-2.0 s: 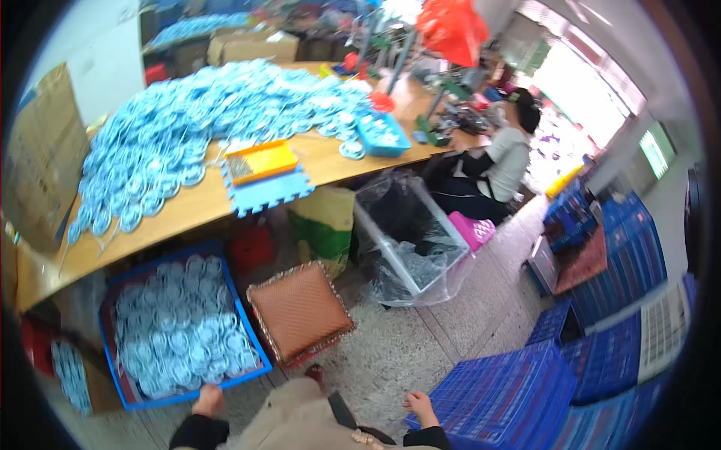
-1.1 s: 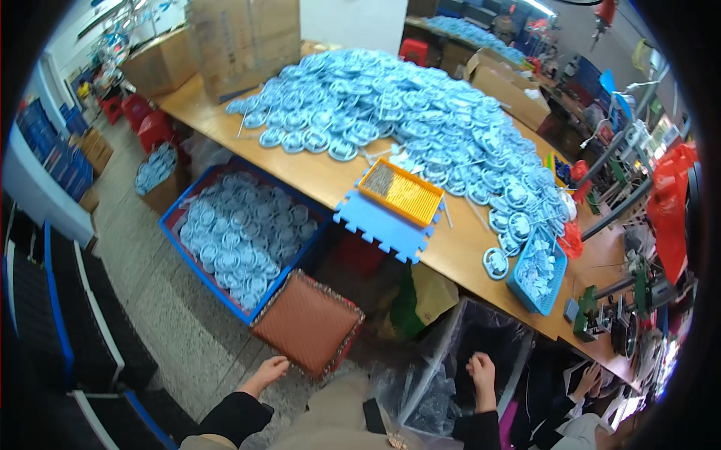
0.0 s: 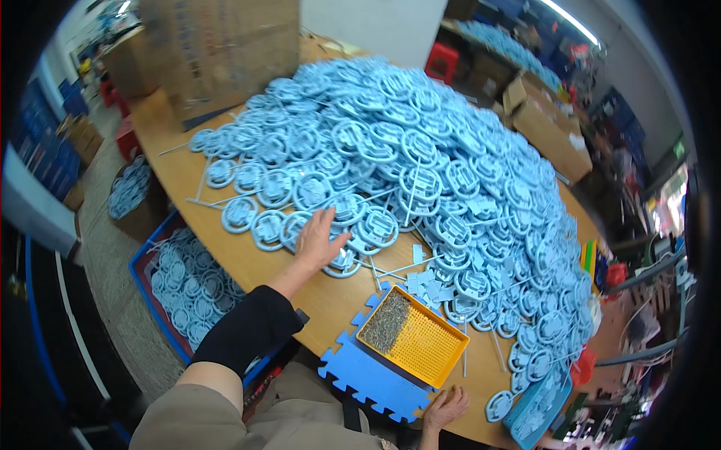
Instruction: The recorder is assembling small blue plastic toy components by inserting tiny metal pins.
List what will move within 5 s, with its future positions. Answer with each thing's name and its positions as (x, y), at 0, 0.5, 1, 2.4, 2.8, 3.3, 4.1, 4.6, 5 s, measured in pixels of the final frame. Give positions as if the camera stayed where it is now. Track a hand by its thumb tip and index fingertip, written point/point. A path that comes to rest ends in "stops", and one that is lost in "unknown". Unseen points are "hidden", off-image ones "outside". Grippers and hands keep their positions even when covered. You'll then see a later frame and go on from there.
blue plastic wheel with stem: (345, 209) (347, 197) (312, 265) (283, 319) (339, 323) (420, 323) (432, 340) (435, 332) (436, 340)
left hand: (347, 238)/(336, 212) (349, 206)/(349, 192) (314, 275)/(306, 262) (280, 322)/(295, 289) (300, 305)/(330, 284) (412, 303)/(417, 293) (429, 335)/(432, 318) (434, 355)/(437, 330) (435, 361)/(437, 337)
right hand: (447, 395)/(458, 390) (447, 390)/(460, 386) (459, 380)/(473, 376) (495, 314)/(508, 308) (499, 313)/(500, 309) (466, 338)/(471, 331) (440, 361)/(443, 354) (444, 356)/(442, 355) (450, 360)/(453, 350)

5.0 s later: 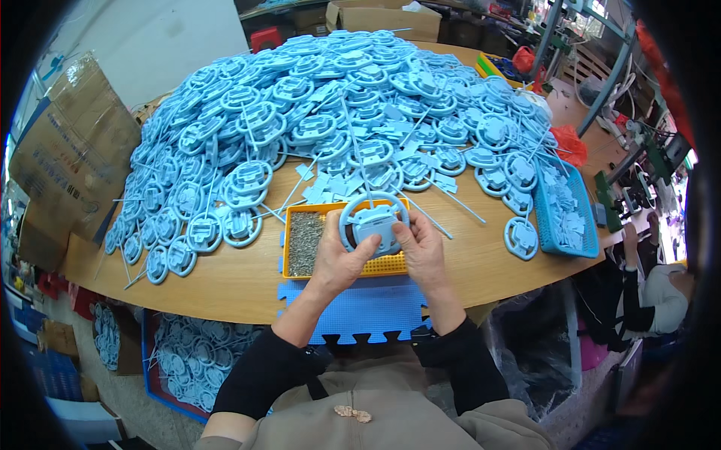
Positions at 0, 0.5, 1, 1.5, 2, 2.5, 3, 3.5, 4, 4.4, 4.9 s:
blue plastic wheel with stem: (374, 224) (490, 130) (490, 130) (490, 130) (490, 130) (490, 130) hidden hidden hidden hidden hidden
blue plastic wheel with stem: (371, 153) (371, 153) (370, 155) (391, 180) (384, 193) (404, 165) (491, 131) stops
blue plastic wheel with stem: (314, 127) (314, 127) (314, 127) (314, 127) (314, 127) (314, 127) (312, 128) (336, 165) (352, 171) (334, 175) (343, 177)
small blue plastic tab: hidden hidden (439, 164) (404, 193) (392, 204) (408, 174) hidden hidden hidden hidden hidden
small blue plastic tab: hidden hidden hidden hidden hidden hidden (417, 148) (393, 149) (375, 179) (349, 187) (363, 186)
left hand: (376, 236)/(359, 214) (336, 210)/(319, 185) (354, 148)/(350, 164) (385, 183)/(380, 180) (387, 205)/(380, 182) (387, 179)/(370, 165) (299, 125)/(306, 142) (335, 176)/(332, 159) (362, 187)/(347, 161) (337, 191)/(325, 166) (350, 183)/(343, 169)
right hand: (394, 225)/(394, 217) (441, 164)/(443, 156) (435, 169)/(433, 164) (420, 188)/(420, 187) (407, 200)/(410, 197) (436, 168)/(435, 163) (410, 154)/(415, 140) (398, 155)/(395, 148) (384, 178)/(384, 183) (363, 179)/(367, 176) (371, 181)/(372, 174)

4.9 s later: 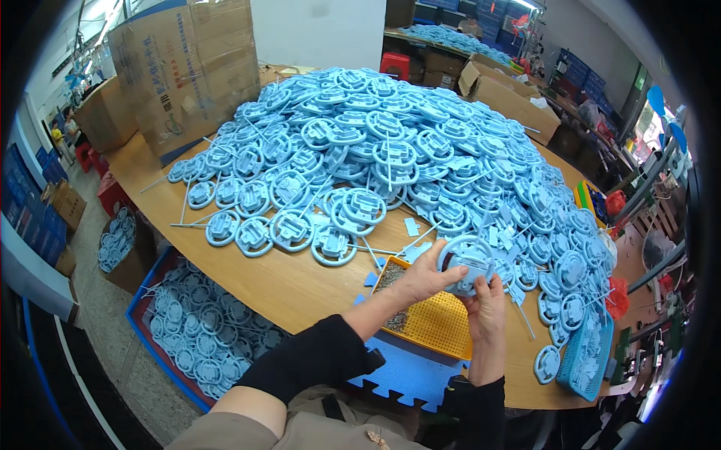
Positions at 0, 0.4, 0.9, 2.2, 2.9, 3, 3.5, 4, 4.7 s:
blue plastic wheel with stem: (292, 228) (292, 228) (292, 228) (305, 249) (330, 258) (346, 259) hidden hidden hidden
blue plastic wheel with stem: (255, 235) (255, 235) (255, 235) (255, 235) (255, 235) (255, 235) (256, 233) (274, 265) (282, 261)
small blue plastic tab: hidden hidden hidden hidden (332, 265) (349, 268) hidden hidden hidden
left hand: (466, 271)/(461, 252) (471, 286)/(458, 255) (374, 254)/(361, 224) (298, 230)/(309, 226) (330, 271)/(319, 243) (345, 271)/(333, 243) (265, 236)/(251, 220) (279, 266)/(267, 245) (280, 249)/(284, 247)
right hand: (479, 275)/(478, 266) (484, 282)/(483, 274) (538, 269)/(528, 259) (315, 241)/(297, 231) (352, 256)/(350, 243) (367, 261)/(365, 248) (473, 227)/(468, 221) (332, 219)/(333, 215) (298, 271)/(281, 261)

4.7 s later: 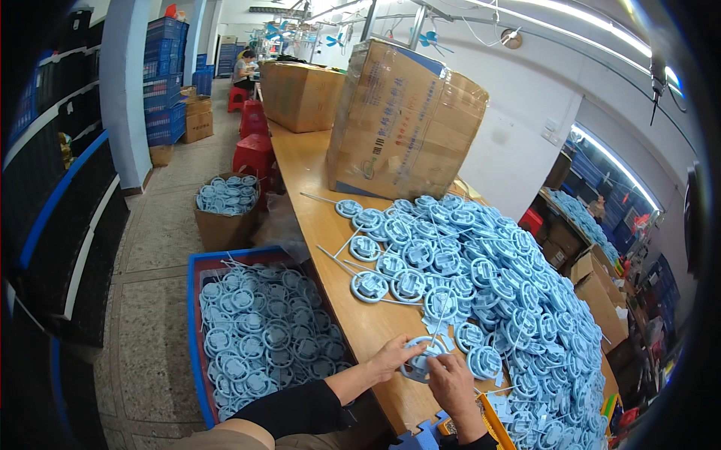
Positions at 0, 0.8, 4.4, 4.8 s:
blue plastic wheel with stem: (424, 358) (474, 371) hidden hidden
left hand: (426, 347)/(423, 346) (469, 387)/(466, 361) outside/(77, 169) (366, 302)/(364, 273)
right hand: (435, 373)/(431, 360) (476, 386)/(485, 370) unknown

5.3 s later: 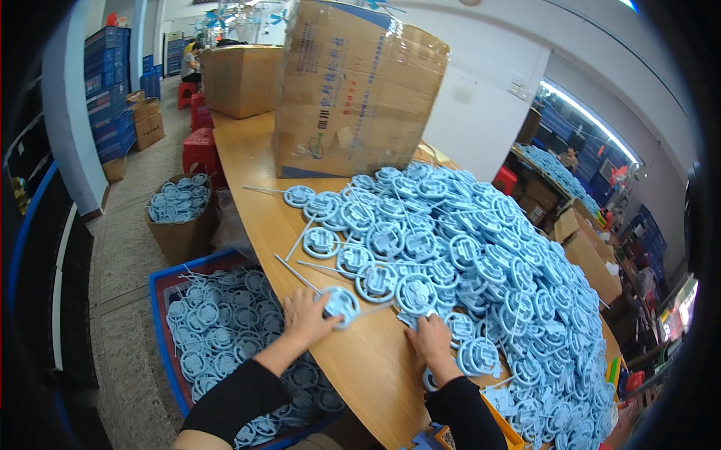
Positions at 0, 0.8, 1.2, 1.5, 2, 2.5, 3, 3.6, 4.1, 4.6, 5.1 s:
blue plastic wheel with stem: (338, 307) (331, 361) (328, 384) (381, 394) (387, 405) (427, 426) hidden hidden hidden hidden hidden
blue plastic wheel with stem: (416, 295) (416, 295) (416, 295) (416, 295) (416, 295) (416, 295) (405, 320) (358, 318) (388, 359) (423, 408) (495, 397)
small blue plastic tab: hidden hidden (461, 429) (400, 396) (388, 403) (419, 424) hidden hidden hidden hidden hidden
small blue plastic tab: hidden hidden hidden hidden hidden hidden hidden (423, 333) (392, 354) (412, 397) (488, 400)
left hand: (342, 320)/(330, 296) (336, 359)/(321, 340) (324, 377)/(315, 369) (373, 396)/(363, 374) (379, 413)/(368, 387) (418, 436)/(415, 403) (376, 312)/(402, 299) (343, 314)/(353, 310) (383, 366)/(375, 341) (405, 408)/(404, 374) (401, 401)/(396, 364)
right hand: (414, 330)/(423, 327) (494, 439)/(497, 433) (466, 437)/(467, 434) (409, 407)/(410, 404) (398, 408)/(400, 403) (432, 426)/(442, 414) (505, 398)/(507, 389) (428, 345)/(431, 341) (400, 360)/(399, 357) (423, 398)/(425, 378) (498, 405)/(504, 397)

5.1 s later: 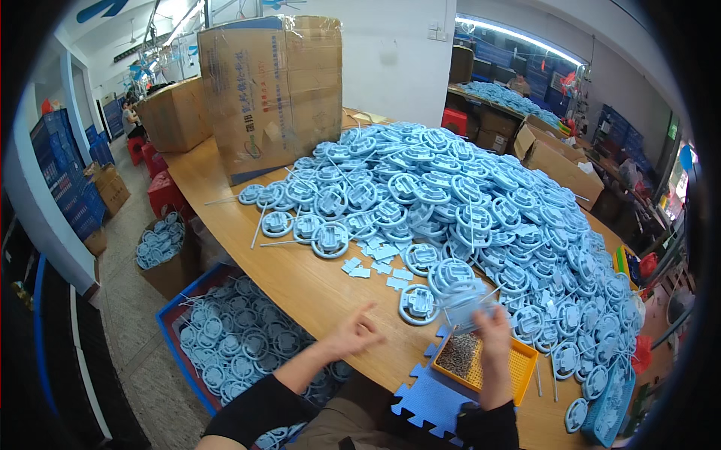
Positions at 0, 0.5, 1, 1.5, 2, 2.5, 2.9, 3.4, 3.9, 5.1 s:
blue plastic wheel with stem: (330, 240) (330, 240) (347, 264) (360, 285) (349, 296) (350, 301) (362, 316) (363, 323) hidden (421, 284)
left hand: (382, 334)/(370, 303) (330, 245)/(312, 254) (345, 270)/(327, 261) (364, 277)/(354, 268) (356, 282)/(347, 277) (359, 296)/(355, 282) (363, 313)/(354, 289) (374, 337)/(357, 293) (387, 354)/(385, 320) (372, 340)/(377, 326)
right hand: (482, 315)/(487, 306) (398, 273)/(401, 265) (385, 285)/(381, 276) (404, 278)/(407, 263) (367, 291)/(363, 280) (356, 317)/(358, 284) (382, 310)/(385, 294) (387, 320)/(390, 304) (532, 299)/(528, 293) (427, 306)/(432, 274)

